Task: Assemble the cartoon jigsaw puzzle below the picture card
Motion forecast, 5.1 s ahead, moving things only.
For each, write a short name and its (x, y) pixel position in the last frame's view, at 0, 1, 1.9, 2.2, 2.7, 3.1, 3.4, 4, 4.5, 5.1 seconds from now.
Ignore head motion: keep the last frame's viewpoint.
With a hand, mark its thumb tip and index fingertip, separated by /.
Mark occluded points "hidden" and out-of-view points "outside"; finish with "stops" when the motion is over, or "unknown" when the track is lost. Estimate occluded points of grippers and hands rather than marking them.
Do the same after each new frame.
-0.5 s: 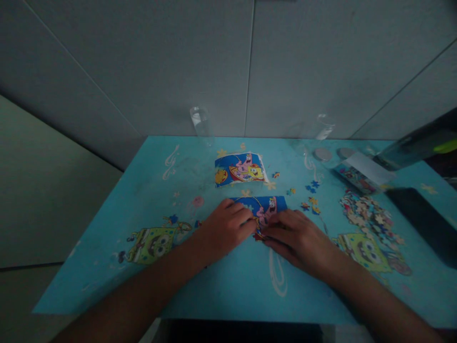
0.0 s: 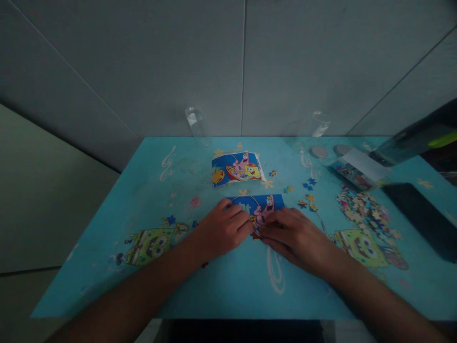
blue and orange puzzle piece: (255, 223) (255, 220) (255, 223) (255, 223) (254, 222) (254, 221) (254, 220) (236, 230) (214, 243) (260, 281)
left hand: (250, 225)/(247, 226) (251, 227)/(252, 225) (252, 229)/(251, 227) (252, 229)/(252, 226) (252, 228)/(252, 226) (252, 230)/(255, 226) (253, 233)/(255, 228) (252, 228)/(254, 226) (202, 259)/(212, 249) (254, 325)/(260, 304)
right hand: (265, 241)/(259, 236) (265, 241)/(256, 236) (265, 240)/(255, 224) (264, 239)/(255, 223) (264, 241)/(256, 237) (265, 241)/(258, 239) (265, 241)/(259, 240) (265, 239)/(258, 231) (269, 239)/(256, 232) (262, 287)/(256, 278)

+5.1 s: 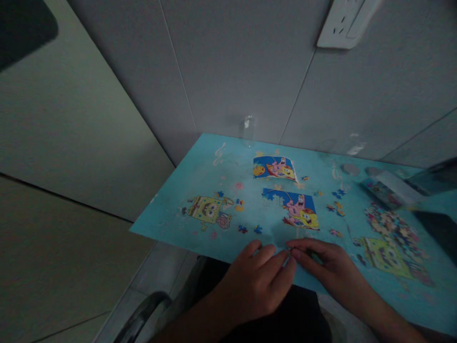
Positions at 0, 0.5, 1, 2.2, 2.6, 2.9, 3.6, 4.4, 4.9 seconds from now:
blue and orange puzzle piece: (290, 251) (281, 241) (273, 232) stops
dark blue and red puzzle piece: (243, 230) (243, 230) (241, 226) (277, 218) (280, 192) (281, 193) (274, 195) (267, 200) hidden
left hand: (286, 274)/(292, 263) (239, 231)/(241, 221) (240, 229)/(239, 231) (276, 224)/(273, 216) (278, 192)/(280, 188) (277, 197)/(280, 194) (265, 195)/(278, 195) (262, 198)/(272, 202) (263, 203)/(269, 206)
right hand: (293, 253)/(287, 248) (273, 225)/(265, 223) (309, 240)/(300, 231) (309, 243)/(296, 232) (322, 193)/(313, 188) (339, 193)/(333, 188) (335, 194)/(329, 191) stops

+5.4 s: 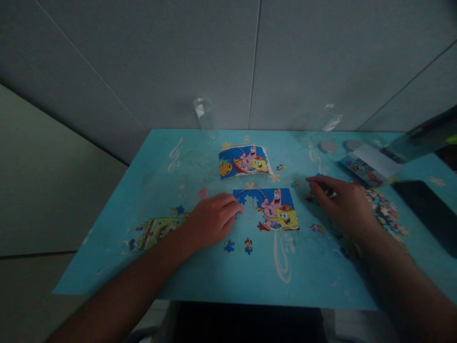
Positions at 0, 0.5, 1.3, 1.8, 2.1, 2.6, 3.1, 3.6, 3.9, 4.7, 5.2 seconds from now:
blue and orange puzzle piece: (248, 246) (248, 246) (249, 246) (257, 218) (263, 218) (263, 212) (260, 213) (269, 205) (313, 181) (331, 172) (333, 172)
left hand: (235, 212)/(239, 215) (236, 214)/(240, 216) (248, 249)/(253, 243) (254, 227)/(257, 218) (265, 225)/(261, 226) (245, 214)/(248, 211) (255, 233)/(263, 229) (255, 234)/(262, 230) (250, 235)/(262, 229) (255, 236)/(263, 237) (253, 238)/(263, 238)
right hand: (312, 186)/(307, 181) (311, 186)/(305, 182) (311, 187)/(305, 182) (296, 199)/(288, 193) (270, 222)/(263, 216) (273, 211)/(266, 205) (267, 214)/(260, 211) (279, 207)/(267, 203) (320, 184)/(317, 179) (341, 176)/(337, 176) (342, 175)/(339, 176)

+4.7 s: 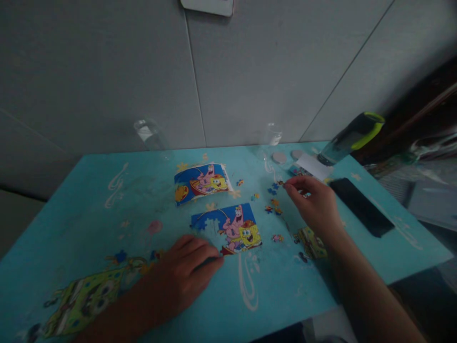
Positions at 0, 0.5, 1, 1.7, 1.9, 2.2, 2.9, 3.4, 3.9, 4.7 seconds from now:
blue and orange puzzle piece: (281, 183) (282, 183) (278, 185) (268, 192) (266, 192) (266, 192) (262, 194) stops
left hand: (216, 266)/(226, 264) (214, 269)/(226, 266) (213, 269)/(231, 258) (215, 272)/(229, 264) (216, 272)/(228, 264) (213, 273)/(229, 268) (214, 273)/(227, 267) (185, 244)/(199, 236) (157, 213)/(166, 206) (141, 204)/(151, 197)
right hand: (289, 186)/(287, 186) (290, 184)/(288, 185) (286, 187)/(282, 186) (274, 194)/(270, 192) (272, 195)/(269, 192) (271, 195)/(269, 193) (297, 182)/(293, 179) (292, 184)/(289, 182) (282, 188)/(279, 185) (276, 194)/(277, 189)

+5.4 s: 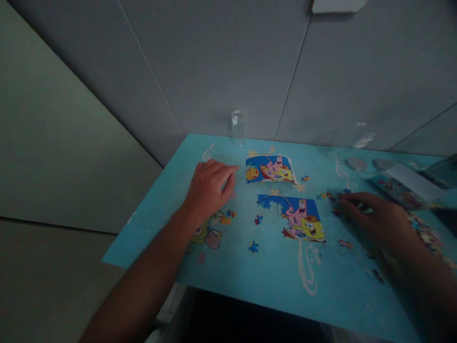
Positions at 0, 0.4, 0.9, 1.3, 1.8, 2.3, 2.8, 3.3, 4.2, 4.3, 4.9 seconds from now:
yellow, red and blue puzzle piece: (305, 178) (305, 178) (305, 178) (305, 178) (305, 178) (305, 178) (305, 178) (307, 179) (351, 190) (342, 195) (299, 215)
left hand: (233, 175)/(239, 172) (227, 174)/(232, 169) (215, 167)/(220, 161) (212, 161)/(217, 156) (233, 177)/(237, 174) (260, 209)/(265, 208) (264, 214)/(267, 213) (266, 215)/(270, 215) (276, 234)/(286, 232) (276, 236)/(285, 235) (275, 242)/(285, 238)
right hand: (342, 204)/(343, 201) (342, 206)/(341, 202) (341, 207)/(340, 202) (340, 207)/(340, 203) (339, 207)/(339, 202) (338, 201)/(333, 198) (302, 179)/(305, 177) (308, 179)/(309, 183) (363, 192)/(357, 193) (348, 199)/(342, 198) (310, 225)/(300, 219)

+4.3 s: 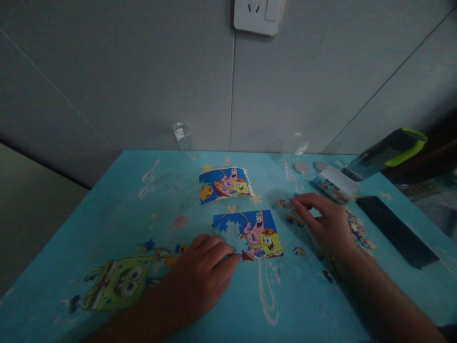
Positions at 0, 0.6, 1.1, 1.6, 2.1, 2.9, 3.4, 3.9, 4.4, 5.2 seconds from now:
yellow, red and blue puzzle piece: (291, 203) (254, 233) (264, 231) (250, 241) (247, 241) (246, 243) (244, 251) (241, 249) (242, 244) (246, 248)
left hand: (233, 264)/(242, 259) (234, 269)/(244, 260) (234, 269)/(243, 260) (235, 267)/(241, 260) (236, 270)/(249, 255) (235, 266)/(246, 256) (233, 262)/(242, 249) (234, 273)/(245, 260) (236, 268)/(246, 255) (235, 271)/(251, 258)
right hand: (295, 206)/(291, 204) (266, 242)/(255, 239) (275, 233)/(266, 229) (264, 252)/(253, 247) (259, 254)/(248, 251) (260, 248)/(248, 243) (260, 259)/(248, 256) (259, 263)/(245, 259) (259, 263)/(245, 257) (258, 259)/(250, 251)

